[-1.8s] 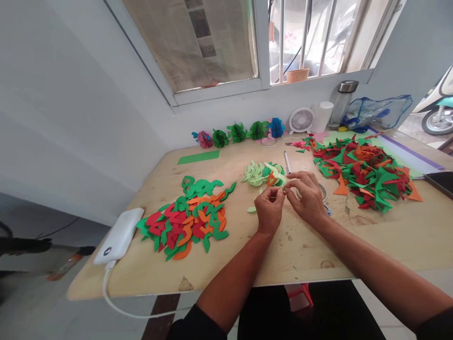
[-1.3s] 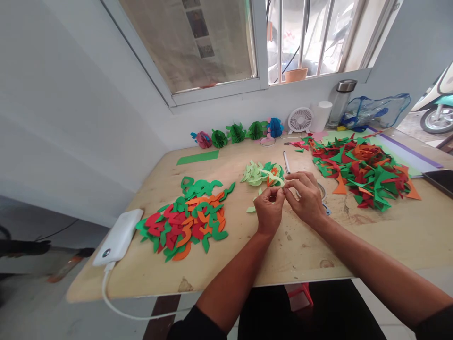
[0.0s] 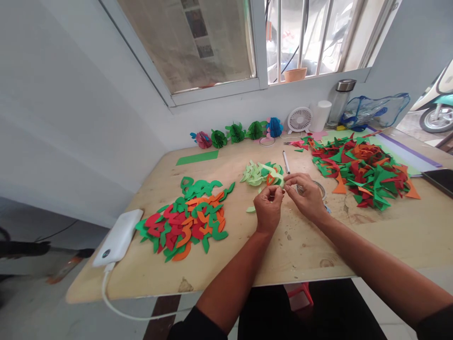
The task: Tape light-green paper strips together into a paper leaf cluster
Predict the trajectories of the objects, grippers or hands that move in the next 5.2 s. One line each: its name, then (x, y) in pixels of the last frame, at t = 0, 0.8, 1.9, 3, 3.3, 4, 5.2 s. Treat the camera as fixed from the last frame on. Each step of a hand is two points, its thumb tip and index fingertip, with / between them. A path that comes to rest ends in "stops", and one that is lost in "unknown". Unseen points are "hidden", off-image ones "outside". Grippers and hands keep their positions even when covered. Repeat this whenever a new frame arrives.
light-green curved paper strip: (275, 174) (277, 174) (280, 175) (281, 175) (281, 176) (280, 177) (285, 181)

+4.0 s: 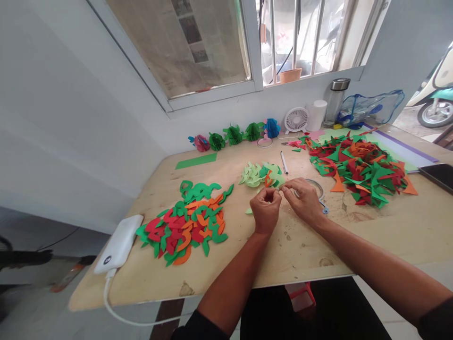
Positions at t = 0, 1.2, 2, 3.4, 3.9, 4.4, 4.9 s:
light-green curved paper strip: (277, 178) (282, 182) (275, 180) (281, 183) (282, 185) (284, 186) (285, 197)
left hand: (278, 192)/(280, 194) (280, 191)/(282, 194) (276, 187)/(269, 182) (289, 192)/(285, 192) (290, 192)/(285, 192) (291, 194)/(286, 191) (284, 190)/(284, 189)
right hand: (283, 189)/(280, 193) (284, 182)/(286, 194) (284, 189)/(285, 196) (285, 186)/(284, 189) (286, 186)/(285, 190) (287, 186)/(287, 190) (290, 186)/(289, 190)

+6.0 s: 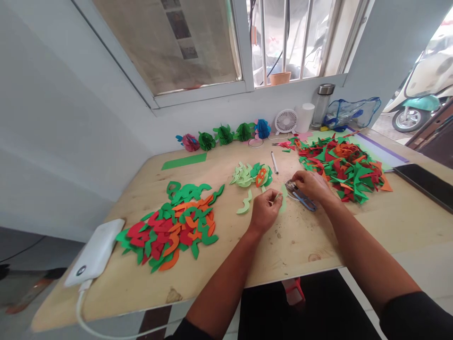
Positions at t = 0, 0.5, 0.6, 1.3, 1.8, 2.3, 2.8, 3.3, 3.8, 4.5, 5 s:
light-green curved paper strip: (284, 199) (303, 212) (304, 212) (304, 213) (304, 213) (304, 212) (305, 213) (301, 208) (276, 199) (280, 205) (283, 208)
left hand: (282, 198)/(283, 200) (295, 219)/(302, 216) (295, 219)/(303, 216) (295, 219)/(303, 216) (295, 219)/(303, 216) (295, 219)/(303, 216) (296, 218)/(302, 217) (296, 215)/(302, 215) (277, 188)/(275, 191) (282, 188)/(280, 195) (284, 188)/(280, 191)
right hand: (297, 182)/(293, 182) (297, 182)/(292, 184) (297, 183)/(292, 184) (298, 183)/(293, 184) (295, 183)/(294, 185) (295, 183)/(294, 186) (295, 185)/(294, 188) (294, 179)/(296, 181) (279, 181)/(280, 184) (274, 186)/(278, 190) (274, 188)/(278, 190)

